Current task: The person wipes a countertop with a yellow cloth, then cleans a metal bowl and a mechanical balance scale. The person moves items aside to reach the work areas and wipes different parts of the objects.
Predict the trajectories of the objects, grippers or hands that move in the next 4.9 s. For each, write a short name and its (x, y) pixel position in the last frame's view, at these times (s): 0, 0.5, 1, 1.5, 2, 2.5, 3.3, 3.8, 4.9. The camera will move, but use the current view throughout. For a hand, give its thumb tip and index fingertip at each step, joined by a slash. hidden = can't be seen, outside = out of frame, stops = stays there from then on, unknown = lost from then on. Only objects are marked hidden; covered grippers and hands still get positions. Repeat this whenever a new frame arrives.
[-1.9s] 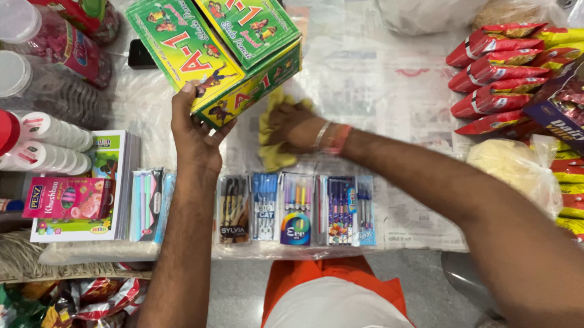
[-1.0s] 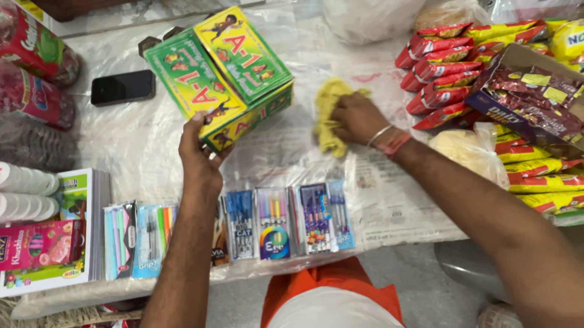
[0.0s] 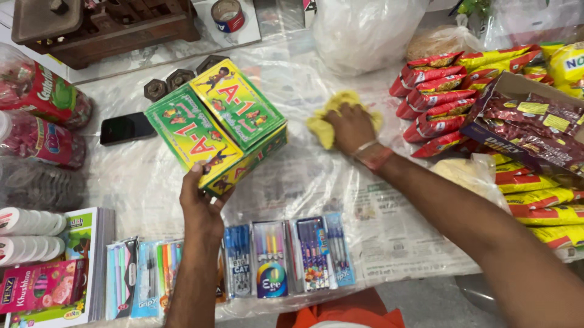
yellow cloth: (338, 117) (355, 88) (359, 148) (364, 155) (372, 146) (358, 145) (374, 199) (387, 252) (366, 154)
green and yellow A-1 boxes: (219, 125) (253, 122) (262, 126) (270, 133) (272, 137) (243, 150) (273, 194) (285, 194) (277, 222)
left hand: (195, 168)/(205, 164) (223, 160)/(230, 161) (229, 163)/(238, 162) (237, 169)/(247, 163) (237, 174)/(249, 166) (215, 191)/(226, 183) (233, 240)/(247, 220) (250, 243)/(262, 220) (243, 279)/(250, 253)
right hand: (330, 127)/(327, 118) (360, 95)/(354, 79) (376, 148)/(372, 137) (381, 164)/(369, 146) (391, 148)/(384, 128) (370, 157)/(359, 138) (363, 210)/(353, 187) (401, 253)/(390, 244) (364, 166)/(353, 154)

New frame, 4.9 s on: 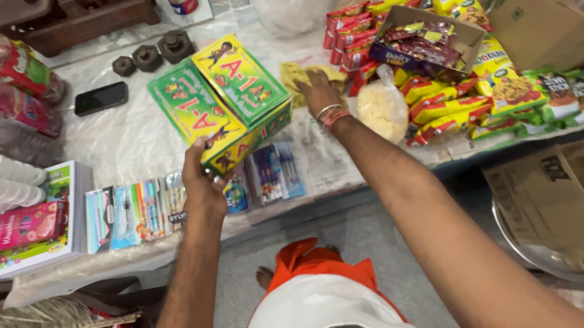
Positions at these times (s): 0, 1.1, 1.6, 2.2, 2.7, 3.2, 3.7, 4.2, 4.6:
yellow cloth: (308, 80) (358, 178) (407, 144) (376, 102) (285, 66) (137, 69) (102, 95) (137, 110) (146, 114)
green and yellow A-1 boxes: (222, 102) (282, 107) (266, 115) (170, 143) (89, 106) (80, 116) (77, 131) stops
clear plastic bag of pale yellow food: (382, 109) (382, 109) (382, 109) (373, 93) (262, 54) (108, 61) (70, 91) (85, 104) (85, 103)
left hand: (197, 143)/(207, 139) (247, 132)/(257, 128) (235, 142)/(243, 138) (166, 168)/(178, 162) (78, 130)/(93, 133) (78, 137)/(95, 140) (72, 133)/(61, 123) (64, 114)/(52, 97) (60, 98)/(42, 84)
right hand: (308, 91)/(298, 82) (371, 191)/(361, 183) (396, 118)/(416, 99) (388, 71)/(396, 71) (264, 13)/(280, 5) (104, 25)/(118, 19) (60, 63)/(75, 56) (98, 95)/(95, 62) (116, 94)/(123, 86)

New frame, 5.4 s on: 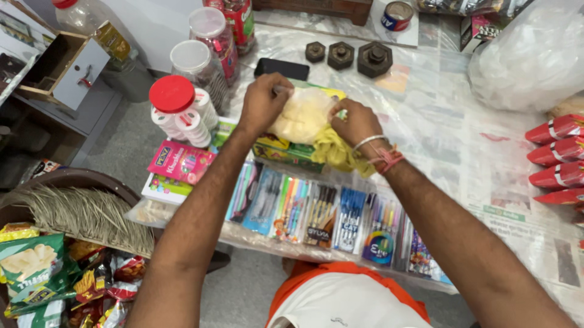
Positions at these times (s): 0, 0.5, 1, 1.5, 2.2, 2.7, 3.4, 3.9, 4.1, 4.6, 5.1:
yellow cloth: (339, 151) (335, 157) (338, 127) (356, 133) (345, 173) (338, 172) (336, 167) (334, 170) (337, 171) (340, 178) (382, 198)
clear plastic bag of pale yellow food: (304, 115) (310, 119) (298, 116) (299, 118) (292, 117) stops
left hand: (289, 91)/(289, 87) (300, 117)/(311, 93) (273, 73)/(272, 73) (280, 77)/(277, 76) (265, 99)/(273, 119) (260, 93)/(267, 116) (253, 93)/(265, 110) (251, 95)/(262, 113) (247, 95)/(261, 105) (255, 100)/(243, 95) (371, 192)/(373, 176)
right hand: (330, 119)/(333, 114) (327, 129)/(323, 98) (338, 91)/(343, 90) (347, 101)/(351, 103) (332, 147)/(326, 137) (327, 146)/(322, 131) (323, 142)/(321, 127) (322, 145)/(320, 129) (323, 146)/(323, 128) (333, 149)/(328, 137) (399, 167)/(385, 159)

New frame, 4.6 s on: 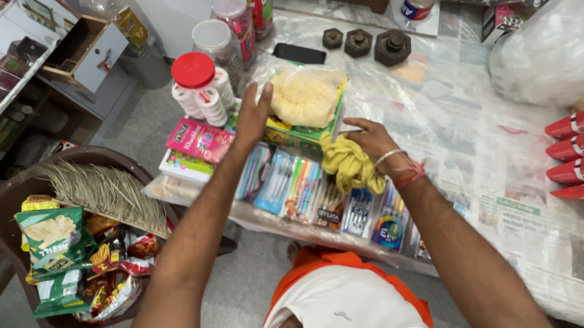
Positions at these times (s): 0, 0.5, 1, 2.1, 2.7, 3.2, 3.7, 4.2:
yellow cloth: (351, 164) (394, 183) (432, 228) outside outside outside outside outside
left hand: (270, 81)/(257, 77) (383, 176)/(386, 160) (425, 236)/(430, 213) outside outside outside outside outside/(6, 31)
right hand: (345, 135)/(341, 123) (413, 150)/(400, 143) (424, 234)/(431, 205) outside/(5, 308) outside outside outside outside/(17, 32)

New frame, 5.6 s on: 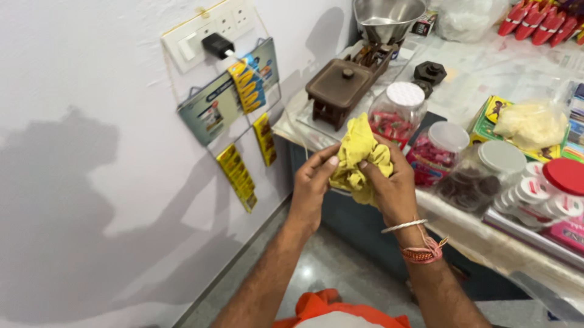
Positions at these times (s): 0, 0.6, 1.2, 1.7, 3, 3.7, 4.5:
yellow cloth: (360, 159) (363, 57) (430, 10) outside (194, 121) (196, 142) (245, 187)
steel scale bowl: (388, 15) (388, 15) (375, 23) (349, 15) (214, 139) (224, 128) (198, 134)
left hand: (335, 163)/(342, 149) (332, 65)/(348, 66) (353, 29)/(344, 48) (313, 32)/(309, 40) (166, 134)/(169, 120) (182, 141)/(173, 109) (167, 151)/(154, 120)
right hand: (362, 165)/(369, 137) (370, 57)/(374, 33) (435, 7)/outside outside (209, 132)/(190, 124) (205, 147)/(191, 126) (238, 172)/(243, 171)

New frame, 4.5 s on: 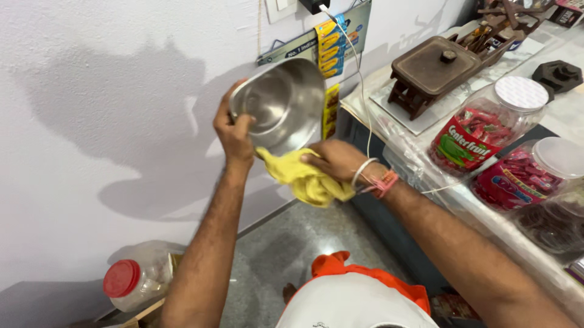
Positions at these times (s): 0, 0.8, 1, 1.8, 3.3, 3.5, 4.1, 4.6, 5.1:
yellow cloth: (306, 176) (323, 101) (328, 122) (342, 181) (306, 180) (293, 173) (311, 149) (308, 152) (291, 175)
steel scale bowl: (278, 108) (266, 136) (274, 146) (302, 150) (310, 147) (309, 149) (314, 158) (320, 154) (308, 147)
left hand: (247, 119)/(243, 81) (240, 138)/(239, 126) (253, 149)/(252, 139) (270, 150)/(279, 144) (278, 139)/(280, 131) (274, 137)/(279, 133) (267, 126)/(290, 124) (268, 133)/(288, 127) (258, 128)/(276, 125)
right hand: (305, 160)/(308, 159) (379, 10)/outside unknown

